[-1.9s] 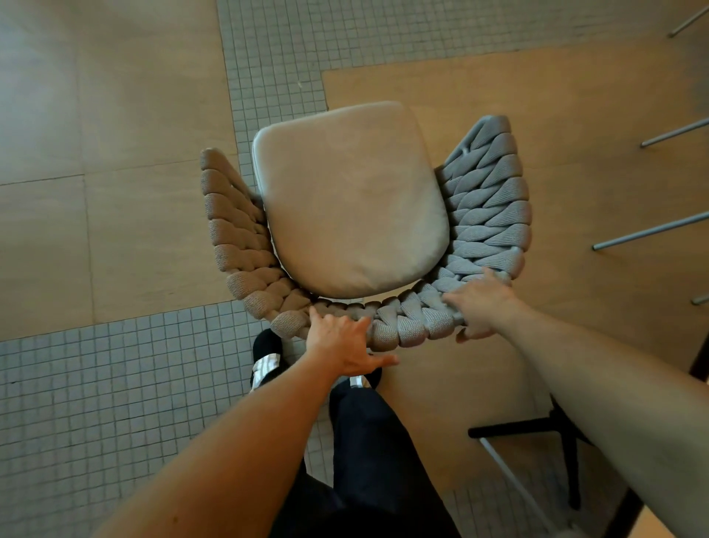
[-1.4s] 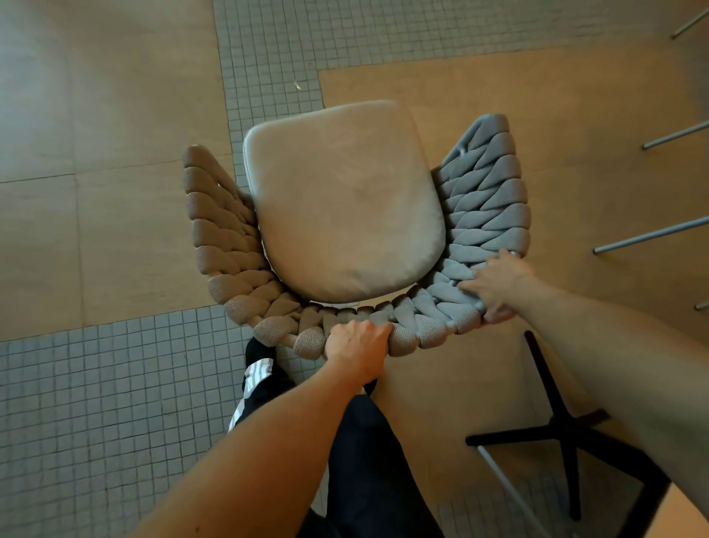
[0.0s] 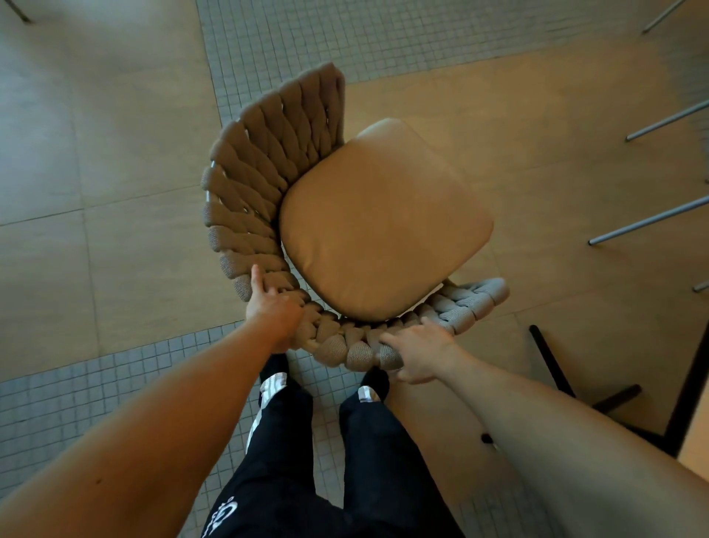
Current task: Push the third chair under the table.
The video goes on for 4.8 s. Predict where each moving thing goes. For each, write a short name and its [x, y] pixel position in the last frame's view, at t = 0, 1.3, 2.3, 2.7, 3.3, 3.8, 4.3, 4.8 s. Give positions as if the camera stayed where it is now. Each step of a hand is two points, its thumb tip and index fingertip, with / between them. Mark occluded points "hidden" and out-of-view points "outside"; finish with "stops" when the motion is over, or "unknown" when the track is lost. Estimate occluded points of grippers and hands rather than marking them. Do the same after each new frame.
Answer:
grey woven-back chair with beige cushion: [360, 227] [362, 236] [348, 249] [355, 250] [352, 242] stops
left hand: [289, 341]/[300, 303] [330, 366]/[357, 342] [215, 296]/[240, 291] [240, 299]/[259, 285] [198, 242]/[218, 210] [128, 176]/[172, 141] [155, 132]/[206, 108] [202, 117]/[258, 113]
right hand: [390, 377]/[388, 343] [406, 373]/[423, 350] [261, 364]/[296, 350] [264, 344]/[313, 324] [200, 281]/[264, 268] [124, 217]/[211, 227] [153, 171]/[228, 200] [187, 146]/[244, 197]

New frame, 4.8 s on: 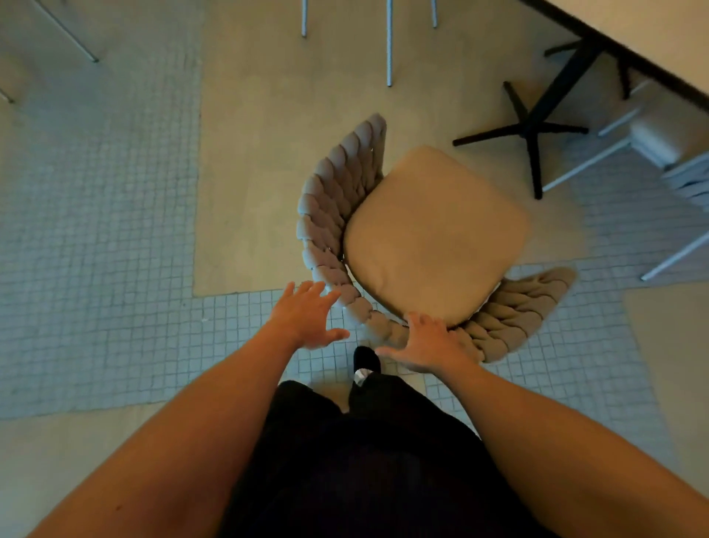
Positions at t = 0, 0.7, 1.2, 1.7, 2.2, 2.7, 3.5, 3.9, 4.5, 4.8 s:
grey woven-back chair with beige cushion: [430, 244] [418, 248] [419, 251] [434, 238] [464, 211] [488, 186] [490, 185] [495, 188] [517, 185] [517, 185]
left hand: [347, 332]/[338, 286] [320, 311]/[348, 275] [327, 279]/[347, 281] [348, 256]/[365, 263] [399, 212]/[413, 221] [438, 169]/[452, 177] [452, 157]/[456, 159] [469, 133]/[456, 136] [427, 95]/[417, 81] [392, 63]/[380, 51]
right hand: [374, 349]/[406, 316] [366, 345]/[398, 324] [397, 351]/[400, 329] [420, 327]/[422, 312] [474, 275]/[472, 263] [512, 226]/[510, 217] [508, 214]/[512, 205] [514, 173]/[526, 170] [468, 119]/[482, 116] [433, 83]/[445, 79]

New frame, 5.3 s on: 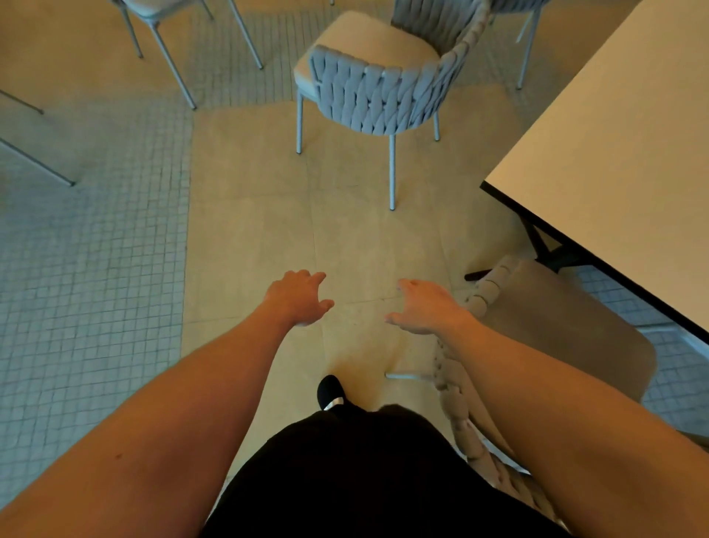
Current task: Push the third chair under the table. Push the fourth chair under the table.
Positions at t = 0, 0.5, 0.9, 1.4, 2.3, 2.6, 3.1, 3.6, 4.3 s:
grey woven-back chair with beige cushion: [382, 69] [382, 69] [382, 69] [382, 69] [387, 73] [386, 79] [385, 81] [396, 97] [400, 99]
left hand: [332, 299]/[321, 271] [312, 227]/[303, 204] [328, 155]/[319, 137] [333, 94]/[326, 80] [348, 40]/[338, 68] [355, 51]/[350, 75] [348, 66]/[334, 71] [323, 26]/[311, 21] [331, 47]/[317, 46]
right hand: [383, 315]/[399, 287] [356, 246]/[373, 224] [367, 173]/[383, 156] [365, 113]/[381, 104] [404, 65]/[415, 60] [424, 81]/[426, 74] [410, 82]/[420, 79] [342, 74]/[359, 83] [365, 92]/[367, 87]

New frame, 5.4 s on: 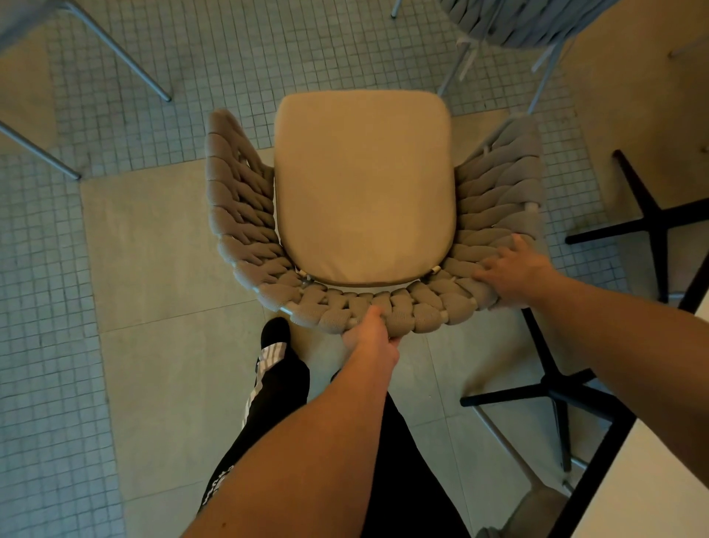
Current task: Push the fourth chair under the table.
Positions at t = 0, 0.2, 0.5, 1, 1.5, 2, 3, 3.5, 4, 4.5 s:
grey woven-back chair with beige cushion: [368, 205] [360, 204] [351, 194] [354, 184] [359, 187] [360, 184] [352, 188] [351, 187] [355, 191] [355, 191]
left hand: [385, 306]/[367, 312] [358, 302]/[339, 307] [299, 276]/[270, 280] [247, 217]/[214, 199] [303, 271]/[278, 278] [325, 293]/[290, 293] [220, 177]/[217, 160] [209, 184]/[207, 162] [190, 145]/[185, 128] [139, 110]/[140, 86]
right hand: [480, 310]/[474, 277] [455, 315]/[455, 282] [390, 335]/[404, 305] [301, 313]/[325, 293] [413, 332]/[410, 296] [443, 313]/[449, 284] [267, 298]/[310, 297] [252, 292]/[307, 281] [234, 248]/[291, 238] [169, 205]/[241, 204]

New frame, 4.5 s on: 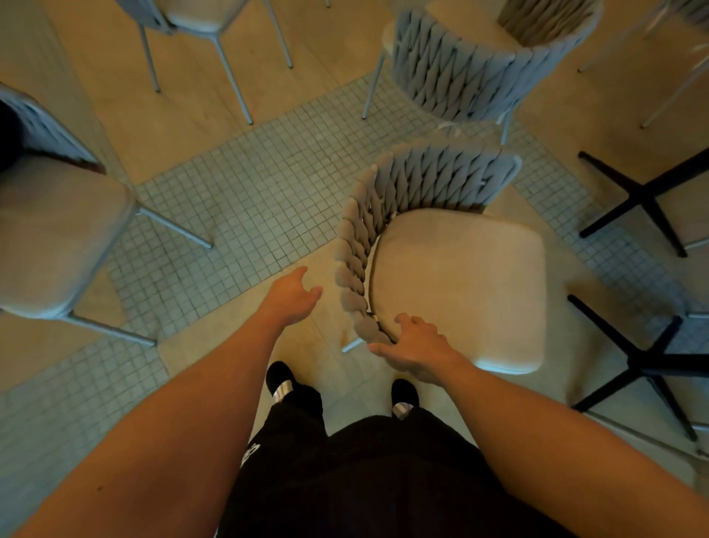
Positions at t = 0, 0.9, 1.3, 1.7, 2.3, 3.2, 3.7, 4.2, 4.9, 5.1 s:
grey woven-back chair with beige cushion: [441, 272] [441, 272] [441, 272] [439, 274] [438, 281] [486, 302] [523, 330] [536, 336] [535, 345] [552, 353]
left hand: [321, 285]/[302, 265] [296, 217]/[296, 195] [331, 204]/[346, 172] [331, 199]/[375, 181] [345, 195]/[363, 208] [418, 202]/[425, 212] [477, 233]/[485, 237] [503, 237]/[512, 243] [526, 247]/[541, 244] [535, 239]/[547, 234]
right hand: [368, 347]/[397, 322] [316, 286]/[361, 288] [330, 251]/[366, 272] [334, 240]/[366, 273] [328, 247]/[351, 275] [400, 256]/[415, 285] [462, 290]/[477, 319] [488, 296]/[501, 328] [500, 299]/[514, 322] [517, 292]/[533, 313]

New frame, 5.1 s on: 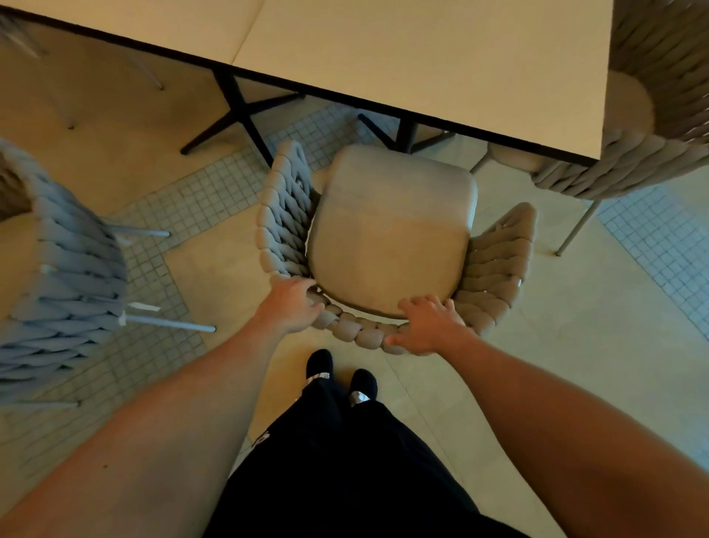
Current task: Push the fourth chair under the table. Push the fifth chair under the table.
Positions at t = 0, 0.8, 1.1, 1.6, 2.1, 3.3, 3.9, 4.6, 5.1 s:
grey woven-back chair with beige cushion: [50, 272] [50, 272] [50, 272] [50, 272] outside [30, 295] [18, 303] [16, 290] [8, 293]
left hand: [323, 301]/[313, 278] [207, 314]/[182, 300] [130, 316]/[106, 307] [15, 317]/[3, 318] [18, 305]/outside [59, 263]/[58, 265] [31, 325]/[36, 314] outside outside
right hand: [386, 334]/[400, 308] [269, 306]/[276, 263] [191, 295]/[195, 252] [66, 277]/[68, 236] [23, 243]/[2, 213] [48, 185]/[32, 192] [53, 236]/[46, 227] [5, 338]/[22, 314] [38, 295]/[29, 293]

